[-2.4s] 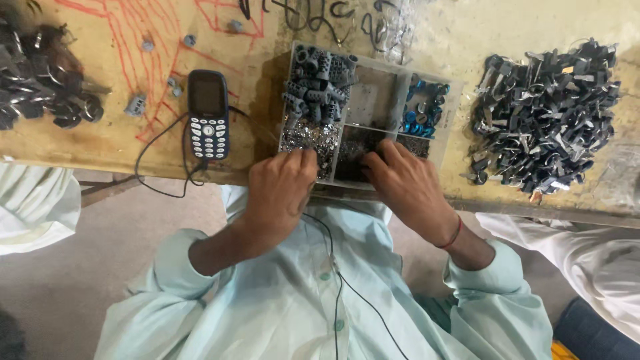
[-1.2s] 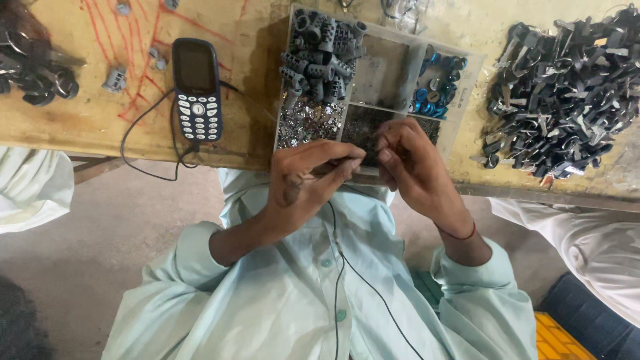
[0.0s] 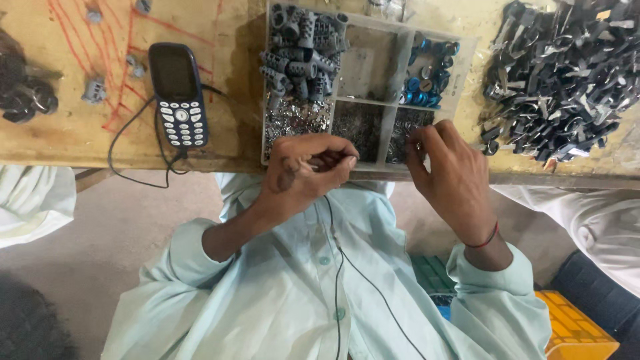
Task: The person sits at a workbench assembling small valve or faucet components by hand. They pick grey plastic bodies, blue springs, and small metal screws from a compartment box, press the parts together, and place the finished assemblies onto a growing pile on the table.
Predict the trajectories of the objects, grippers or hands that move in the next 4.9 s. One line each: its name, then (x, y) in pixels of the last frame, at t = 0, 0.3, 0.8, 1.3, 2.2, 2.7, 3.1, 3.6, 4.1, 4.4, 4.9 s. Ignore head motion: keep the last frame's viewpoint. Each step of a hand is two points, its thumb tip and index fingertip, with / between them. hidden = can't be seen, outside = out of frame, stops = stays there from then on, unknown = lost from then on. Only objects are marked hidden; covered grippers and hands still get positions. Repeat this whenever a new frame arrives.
grey slotted plastic cylinder: hidden hidden hidden hidden hidden hidden hidden hidden (380, 167) (373, 172) (365, 168)
grey slotted plastic cylinder: hidden hidden hidden hidden hidden (342, 41) (369, 35) stops
tiny metal plates with spring: hidden hidden (377, 178) (408, 177) (385, 174) (372, 173) (378, 168) (324, 149) hidden hidden hidden
left hand: (352, 159)/(353, 157) (354, 164)/(355, 159) (366, 181)/(370, 175) (396, 179)/(400, 170) (369, 199)/(373, 194) (363, 179)/(363, 173) (365, 173)/(369, 164) (323, 150)/(325, 145) (360, 181)/(362, 176) (363, 183)/(358, 178) (366, 176)/(363, 166)
right hand: (409, 150)/(414, 142) (405, 152)/(410, 146) (381, 189)/(384, 181) (409, 179)/(425, 169) (348, 59)/(360, 32) (362, 58)/(368, 41) (394, 142)/(392, 130) (374, 153)/(362, 137) (379, 173)/(383, 151) (387, 170)/(378, 165) (386, 174)/(372, 157)

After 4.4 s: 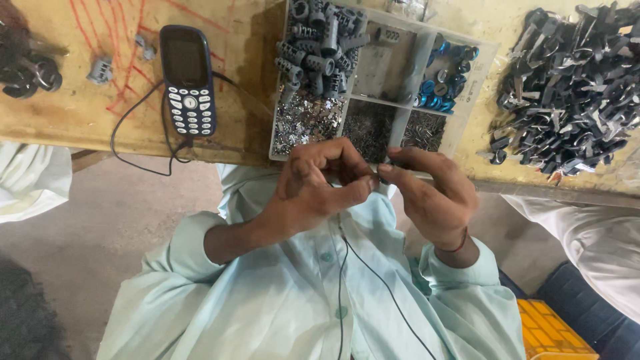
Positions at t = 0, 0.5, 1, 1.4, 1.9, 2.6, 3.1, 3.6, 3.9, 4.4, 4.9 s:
grey slotted plastic cylinder: (381, 174) (374, 169) hidden hidden hidden hidden hidden hidden (483, 98) stops
blue metal cap: hidden hidden hidden (399, 172) (397, 173) (394, 176) (387, 195) (442, 143) (479, 108) stops
black-headed key: hidden hidden hidden hidden hidden (554, 128) (512, 139) (473, 149) (476, 120) stops
tiny metal plates with spring: hidden hidden hidden hidden hidden hidden hidden hidden hidden (370, 153) (385, 163)
left hand: (371, 184)/(365, 178) (375, 177)/(373, 167) (381, 190)/(385, 180) (378, 191)/(382, 187) (381, 189)/(394, 165) (385, 182)/(397, 162) (381, 203)/(388, 184) (304, 153)/(308, 134) (312, 149)/(307, 135) (358, 155)/(363, 142) (373, 165)/(385, 153)
right hand: (395, 172)/(388, 167) (394, 176)/(382, 159) (458, 77)/(464, 73) (406, 181)/(405, 171) (382, 184)/(389, 167) (532, 123)/(537, 125) (404, 198)/(399, 163) (431, 133)/(437, 114) (364, 138)/(372, 129) (376, 156)/(381, 151) (387, 166)/(391, 161)

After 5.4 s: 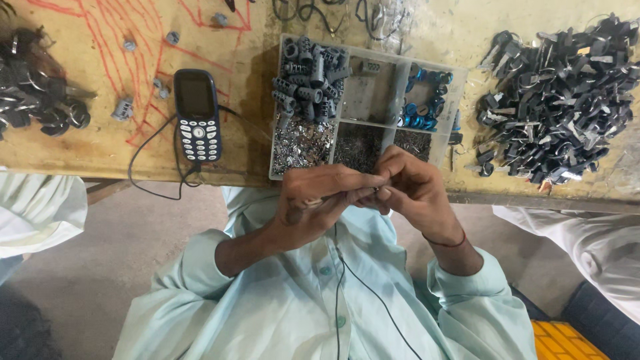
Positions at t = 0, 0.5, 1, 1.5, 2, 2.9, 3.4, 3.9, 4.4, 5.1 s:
grey slotted plastic cylinder: (370, 66) (370, 66) (370, 66) (370, 66) (370, 66) (389, 190) (379, 192) (373, 196) hidden hidden
tiny metal plates with spring: (380, 189) (366, 181) (374, 186) (378, 187) hidden hidden hidden hidden hidden hidden
left hand: (366, 191)/(378, 177) (360, 188)/(364, 181) (365, 190)/(368, 183) (365, 192)/(370, 184) (358, 208)/(364, 196) (372, 200)/(368, 198) (371, 202)/(364, 201) (367, 199)/(361, 195) (367, 201)/(372, 193) (370, 196)/(372, 186)
right hand: (381, 191)/(382, 183) (397, 170)/(401, 161) (397, 183)/(402, 174) (382, 191)/(387, 185) (374, 206)/(372, 200) (391, 187)/(384, 170) (385, 190)/(385, 179) (387, 197)/(376, 188) (414, 107)/(421, 104) (438, 118)/(433, 106)

